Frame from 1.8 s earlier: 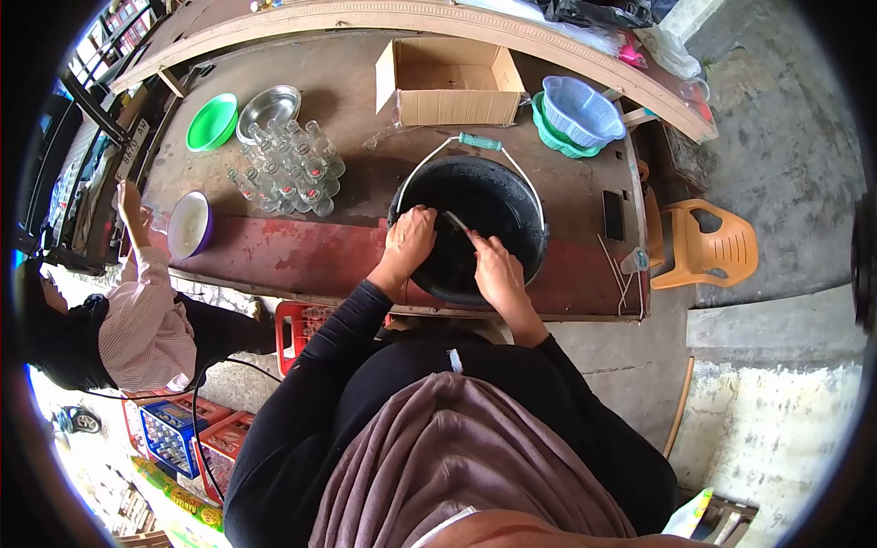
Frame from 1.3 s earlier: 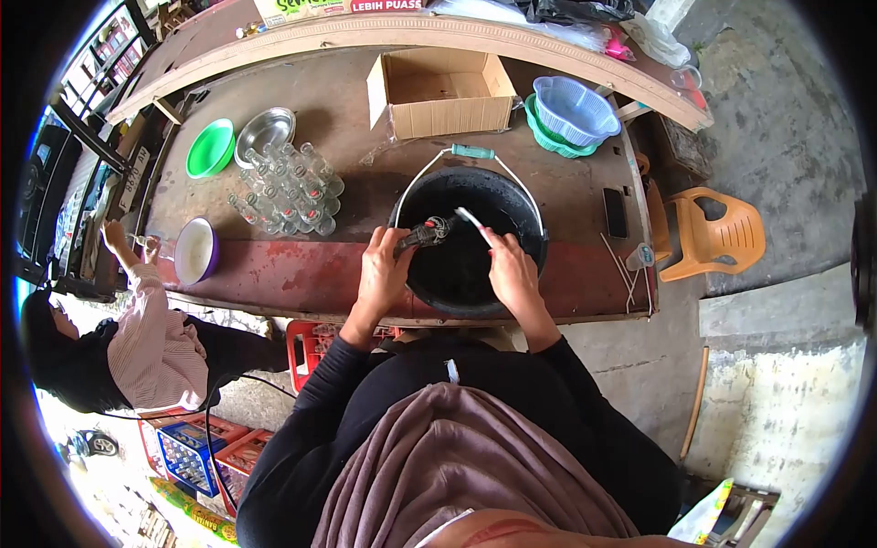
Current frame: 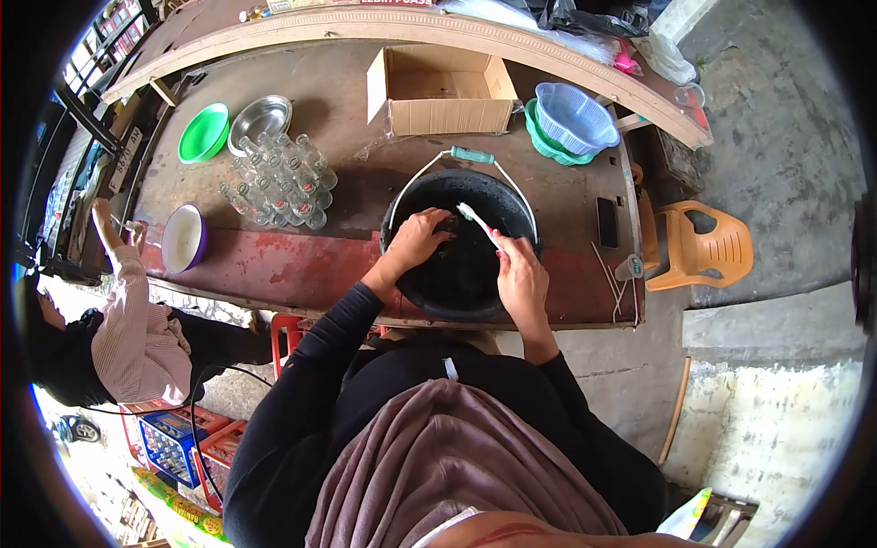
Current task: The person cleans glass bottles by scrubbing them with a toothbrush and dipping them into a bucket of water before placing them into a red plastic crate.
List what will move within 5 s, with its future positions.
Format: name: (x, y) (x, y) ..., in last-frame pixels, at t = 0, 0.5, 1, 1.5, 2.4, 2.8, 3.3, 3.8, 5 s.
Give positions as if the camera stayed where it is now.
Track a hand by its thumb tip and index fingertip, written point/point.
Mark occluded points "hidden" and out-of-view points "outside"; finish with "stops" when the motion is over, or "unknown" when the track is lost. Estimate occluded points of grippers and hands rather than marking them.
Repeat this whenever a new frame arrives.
white and pink toothbrush: (484, 227) (482, 225) (477, 230) (471, 239) (473, 250) (469, 242) (479, 239) (482, 243) (469, 241)
left hand: (450, 233)/(449, 213) (450, 228)/(445, 208) (442, 223)/(442, 201) (440, 231)/(448, 213) (438, 217)/(431, 214) (443, 221)/(433, 218) (444, 223)/(441, 216) (440, 228)/(429, 222) (446, 220)/(434, 214)
right hand: (499, 250)/(493, 230) (500, 248)/(496, 230) (489, 258)/(486, 239) (488, 263)/(484, 245) (490, 259)/(483, 246) (488, 256)/(481, 244) (497, 257)/(492, 239) (495, 260)/(492, 243) (487, 265)/(481, 245)

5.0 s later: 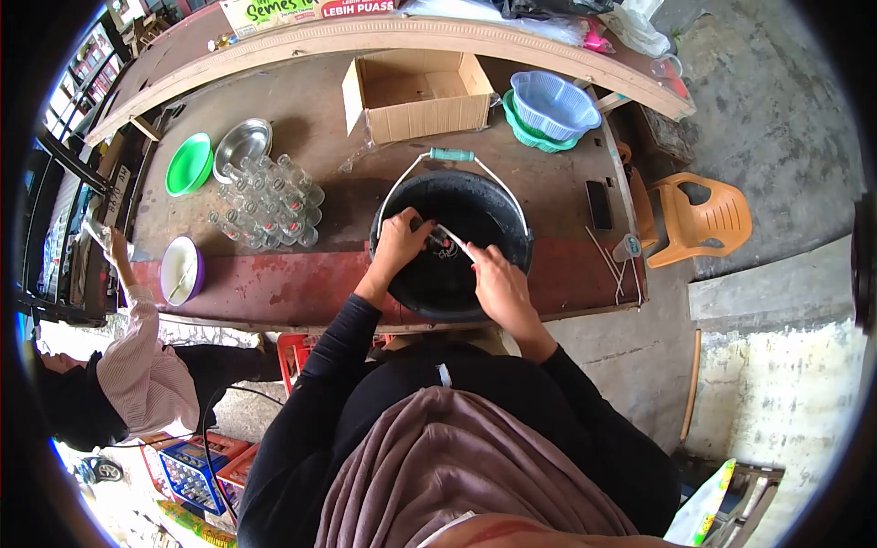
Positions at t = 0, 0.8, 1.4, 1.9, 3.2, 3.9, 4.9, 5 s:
white and pink toothbrush: (458, 241) (460, 237) (456, 240) (465, 234) (447, 256) (465, 251) (454, 235) (471, 240)
clear glass bottle: (441, 241) (444, 239) (438, 235) (442, 238) (404, 238) (428, 217) (436, 232) (441, 236)
left hand: (434, 222)/(421, 218) (435, 232)/(421, 223) (437, 234)/(426, 221) (434, 237)/(425, 223) (412, 206)/(383, 210) (439, 204)/(429, 188) (425, 233)/(424, 217) (431, 230)/(426, 215)

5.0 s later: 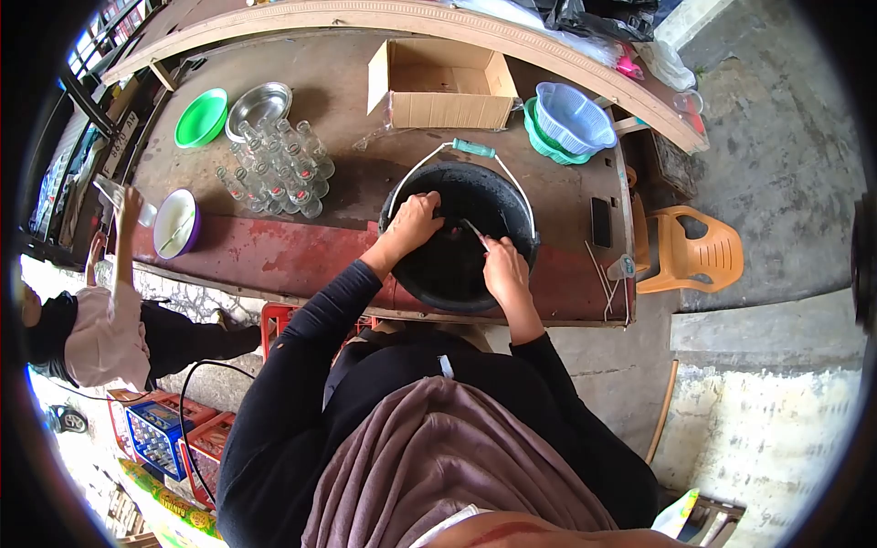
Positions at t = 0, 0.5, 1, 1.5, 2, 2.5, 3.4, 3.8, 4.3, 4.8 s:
white and pink toothbrush: (478, 234) (462, 232) (466, 232) (482, 232) (443, 235) (475, 223) (464, 228) (456, 224) (469, 235) (484, 232)
clear glass bottle: (449, 226) (447, 230) (445, 234) (414, 232) (402, 233) (407, 247) (433, 227) (441, 229) (447, 236) (444, 248)
left hand: (440, 219)/(437, 204) (435, 227)/(429, 212) (432, 230)/(434, 215) (378, 232)/(380, 218) (347, 249)/(342, 249) (358, 263)/(350, 260) (429, 217)/(436, 200) (437, 222)/(440, 202) (442, 216)/(424, 210) (417, 235)/(410, 223)
right hand: (488, 246)/(485, 231) (477, 254)/(471, 234) (487, 258)/(478, 234) (496, 255)/(492, 234) (472, 263)/(463, 237) (496, 252)/(489, 228) (479, 247)/(472, 227) (478, 247)/(466, 226) (496, 252)/(481, 233) (506, 247)/(494, 230)

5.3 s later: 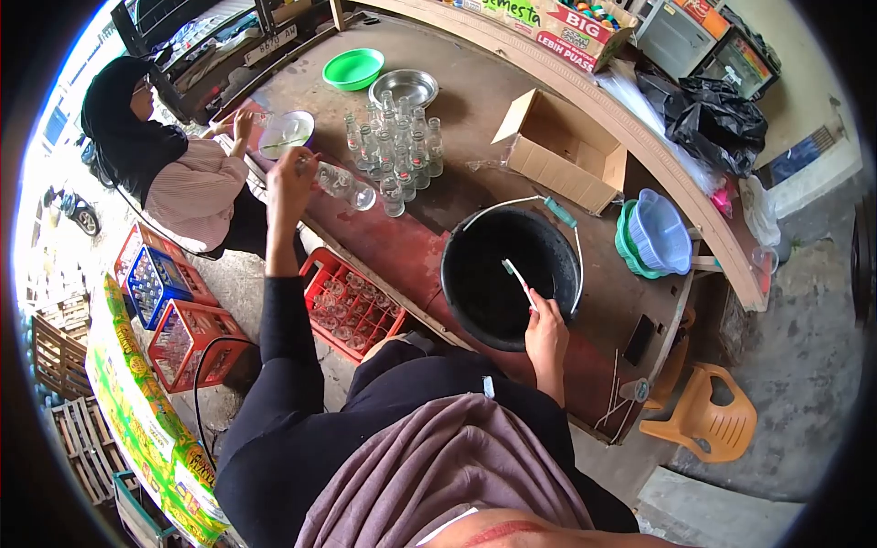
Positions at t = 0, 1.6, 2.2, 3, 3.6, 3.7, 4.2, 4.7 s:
white and pink toothbrush: (522, 282) (526, 294) (503, 293) (513, 264) (512, 264) (519, 271) stops
clear glass bottle: hidden hidden (345, 282) (494, 257) (485, 256) (492, 261) (493, 261) (496, 269)
left hand: (313, 155)/(311, 150) (385, 310)/(386, 305) (330, 269)/(327, 263) (489, 249)/(491, 238) (480, 255)/(484, 239) (481, 258)/(484, 243) (492, 257)/(492, 242) (487, 259)/(489, 249)
right hand: (535, 307)/(534, 286) (530, 307)/(530, 292) (520, 307)/(511, 293) (525, 294)/(526, 270) (521, 290)/(519, 266) (525, 294)/(524, 275) (523, 303)/(521, 278) (529, 305)/(529, 283)

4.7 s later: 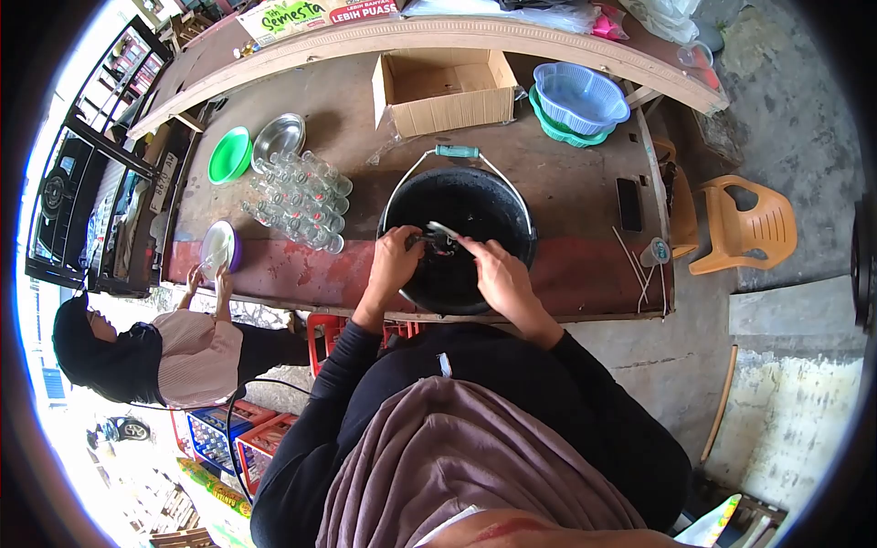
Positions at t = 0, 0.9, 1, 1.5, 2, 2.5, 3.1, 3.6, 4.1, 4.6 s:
white and pink toothbrush: (454, 236) (451, 218) (420, 234) (466, 221) (450, 230) (447, 225) (462, 233) (455, 242) (449, 229) (469, 237)
clear glass bottle: (436, 242) (403, 233) (402, 232) (419, 236) (414, 225) (426, 230) (434, 232) (436, 244) (413, 239) (404, 234)
left hand: (421, 240)/(418, 229) (384, 233)/(376, 229) (383, 229)/(374, 227) (398, 243)/(406, 231) (396, 199)/(380, 214) (421, 217)/(422, 206) (426, 216)/(417, 205) (431, 224)/(419, 212) (392, 245)/(385, 238) (367, 243)/(364, 230)
right hand: (482, 256)/(469, 236) (473, 238)/(459, 217) (452, 254)/(435, 232) (491, 230)/(475, 215) (469, 254)/(458, 232) (468, 240)/(454, 221) (484, 246)/(472, 231) (477, 254)/(465, 240) (477, 253)/(459, 230) (489, 253)/(479, 236)

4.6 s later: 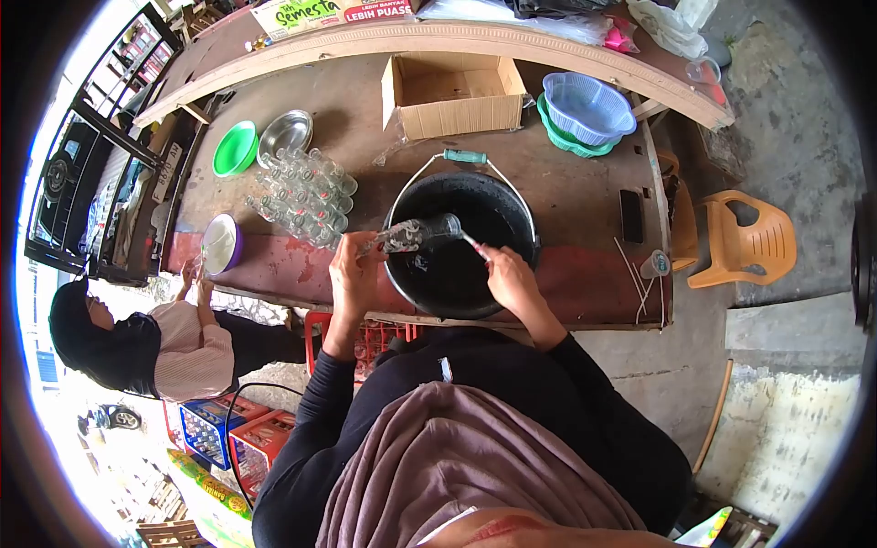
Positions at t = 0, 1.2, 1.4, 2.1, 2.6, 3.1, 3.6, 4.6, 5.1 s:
white and pink toothbrush: (473, 242) (476, 227) (481, 222) (478, 210) (465, 217) (462, 228) (484, 222) (494, 223) (550, 219)
clear glass bottle: (410, 236) (466, 241) (462, 242) (461, 232) (454, 231) (456, 234) (455, 227) (411, 231) (470, 224)
left hand: (372, 244)/(370, 230) (479, 237)/(472, 218) (474, 243)/(469, 221) (468, 236)/(461, 215) (461, 240)/(452, 220) (463, 241)/(461, 220) (458, 229)/(454, 212) (372, 242)/(368, 236) (405, 247)/(411, 242)
right hand: (493, 259)/(483, 242) (484, 207)/(487, 210) (484, 210)/(483, 209) (479, 189)/(481, 186) (468, 203)/(470, 202) (460, 218)/(463, 213) (511, 223)/(502, 220) (510, 245)/(509, 224) (562, 245)/(558, 223)

